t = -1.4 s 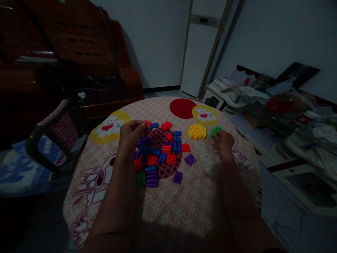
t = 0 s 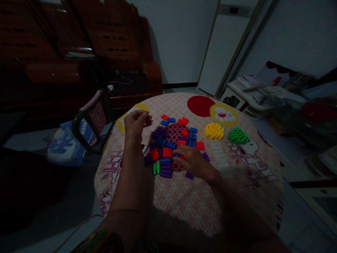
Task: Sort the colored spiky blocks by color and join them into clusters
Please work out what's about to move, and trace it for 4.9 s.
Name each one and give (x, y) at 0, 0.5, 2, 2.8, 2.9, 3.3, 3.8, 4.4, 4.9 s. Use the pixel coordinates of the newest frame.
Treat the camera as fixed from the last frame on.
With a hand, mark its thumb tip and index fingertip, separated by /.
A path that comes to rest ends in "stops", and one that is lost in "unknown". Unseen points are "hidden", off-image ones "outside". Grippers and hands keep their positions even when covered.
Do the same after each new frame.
blue spiky block: (193, 136) (193, 136) (193, 136) (193, 136) (193, 136) (192, 136) (220, 138) (253, 152) (257, 155)
blue spiky block: (192, 143) (192, 143) (192, 143) (192, 143) (192, 143) (192, 143) (192, 143) (195, 146) (204, 143)
left hand: (148, 114)/(147, 114) (144, 114)/(143, 114) (154, 116)/(153, 115) (153, 115)/(153, 114) (152, 115)/(152, 114) (149, 116)/(150, 115) (175, 123)/(175, 123) (193, 145)/(193, 144) (201, 142)/(203, 138)
right hand: (173, 158)/(172, 158) (158, 172)/(157, 174) unknown

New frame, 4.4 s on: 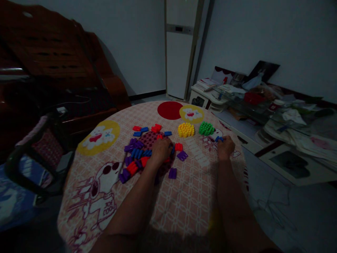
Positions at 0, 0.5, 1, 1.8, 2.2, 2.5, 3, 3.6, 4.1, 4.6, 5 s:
blue spiky block: (172, 148) (179, 143) (195, 140) (216, 142) hidden hidden hidden hidden hidden hidden hidden
blue spiky block: hidden hidden hidden hidden (149, 154) (149, 154) (149, 155) (153, 147) (182, 151) (210, 138) (222, 144)
left hand: (170, 148)/(170, 146) (176, 142)/(177, 139) (179, 142)/(181, 141) (147, 131)/(147, 129) (124, 137)/(124, 135) (133, 148)/(134, 148) (148, 152)/(150, 148) (153, 151)/(156, 145) (179, 152)/(182, 148) (167, 142)/(169, 138) (161, 140)/(162, 137)
right hand: (220, 141)/(221, 138) (191, 141)/(189, 139) (198, 141)/(197, 142) (220, 144)/(220, 144) (216, 138)/(217, 140) (205, 140)/(204, 142) (202, 141)/(202, 143) (199, 141)/(199, 143) (183, 149)/(184, 148) (212, 138)/(215, 140) (226, 144)/(225, 144)

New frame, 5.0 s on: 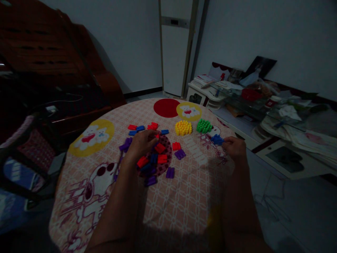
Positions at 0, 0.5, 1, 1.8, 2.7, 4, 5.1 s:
blue spiky block: (154, 159) (154, 159) (154, 159) (154, 158) (199, 137) hidden hidden
left hand: (158, 139)/(159, 136) (159, 140)/(159, 137) (155, 139)/(155, 136) (155, 161)/(157, 156) (178, 143)/(178, 141) (133, 139)/(130, 132) (169, 149)/(170, 148)
right hand: (223, 142)/(223, 141) (225, 144)/(221, 140) (216, 145)/(220, 138) (198, 139)/(197, 139) (200, 137)/(201, 136) (199, 139)/(198, 141) (193, 142)/(192, 144)

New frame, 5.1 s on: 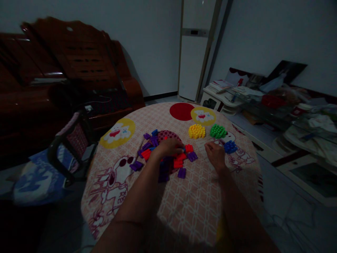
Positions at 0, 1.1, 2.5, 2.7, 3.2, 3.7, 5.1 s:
blue spiky block: hidden (183, 152) (236, 147) hidden hidden hidden hidden
blue spiky block: hidden hidden (168, 140) (177, 139) (190, 144) (207, 142) hidden
left hand: (182, 150)/(182, 149) (176, 145)/(174, 144) (175, 141)/(173, 138) (180, 142)/(181, 134) (192, 151)/(195, 141) (191, 148)/(192, 141) (177, 144)/(176, 142)
right hand: (206, 145)/(205, 148) (185, 155)/(183, 153) (242, 144)/(240, 146) (232, 140)/(228, 142) (196, 146)/(193, 148) (210, 145)/(210, 146) (194, 149)/(194, 149)

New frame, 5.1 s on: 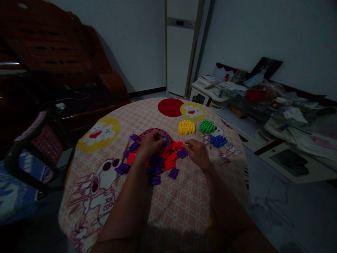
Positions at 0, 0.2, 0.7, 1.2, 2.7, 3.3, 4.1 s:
blue spiky block: (167, 141) (178, 141) (200, 140) (224, 143) hidden hidden hidden
blue spiky block: hidden hidden hidden (150, 170) hidden (213, 140) (220, 145)
blue spiky block: (143, 154) (143, 154) (143, 154) (143, 154) (144, 153) (154, 141) (159, 141)
left hand: (166, 141)/(165, 139) (178, 141)/(174, 139) (179, 141)/(175, 142) (156, 134)/(154, 136) (143, 153)/(143, 152) (153, 141)/(150, 141) (157, 141)/(154, 142)
right hand: (184, 145)/(184, 145) (180, 146)/(179, 140) (202, 136)/(201, 137) (228, 144)/(226, 143) (158, 169)/(155, 168) (214, 139)/(213, 136) (222, 147)/(220, 145)

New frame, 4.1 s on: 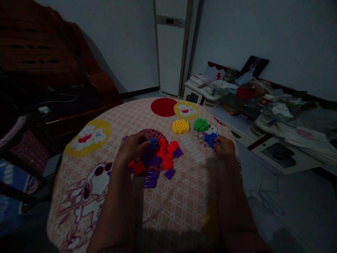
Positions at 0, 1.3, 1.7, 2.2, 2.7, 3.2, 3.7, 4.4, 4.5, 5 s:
blue spiky block: (153, 142) (195, 138) (224, 141) (220, 143) hidden hidden hidden hidden hidden hidden
red spiky block: (174, 145) (174, 145) (174, 145) (174, 145) (174, 145) (172, 145) (186, 143) (191, 141) stops
red spiky block: hidden hidden hidden hidden (170, 150) (173, 147) (175, 145) (178, 141) (180, 142) (183, 141)
left hand: (151, 142)/(148, 143) (175, 144)/(174, 145) (174, 145)/(173, 145) (171, 144)/(171, 144) (141, 138)/(141, 138) (164, 143)/(167, 143) (173, 147)/(176, 141) (178, 146)/(178, 138) (180, 146)/(179, 139) (181, 147)/(183, 139)
right hand: (216, 144)/(214, 142) (196, 140)/(197, 140) (227, 139)/(226, 142) (226, 138)/(222, 144) (201, 138)/(200, 140) (171, 158)/(164, 155) (187, 143)/(188, 146) (193, 139)/(193, 138) (189, 140)/(187, 142) (189, 139)/(184, 142)

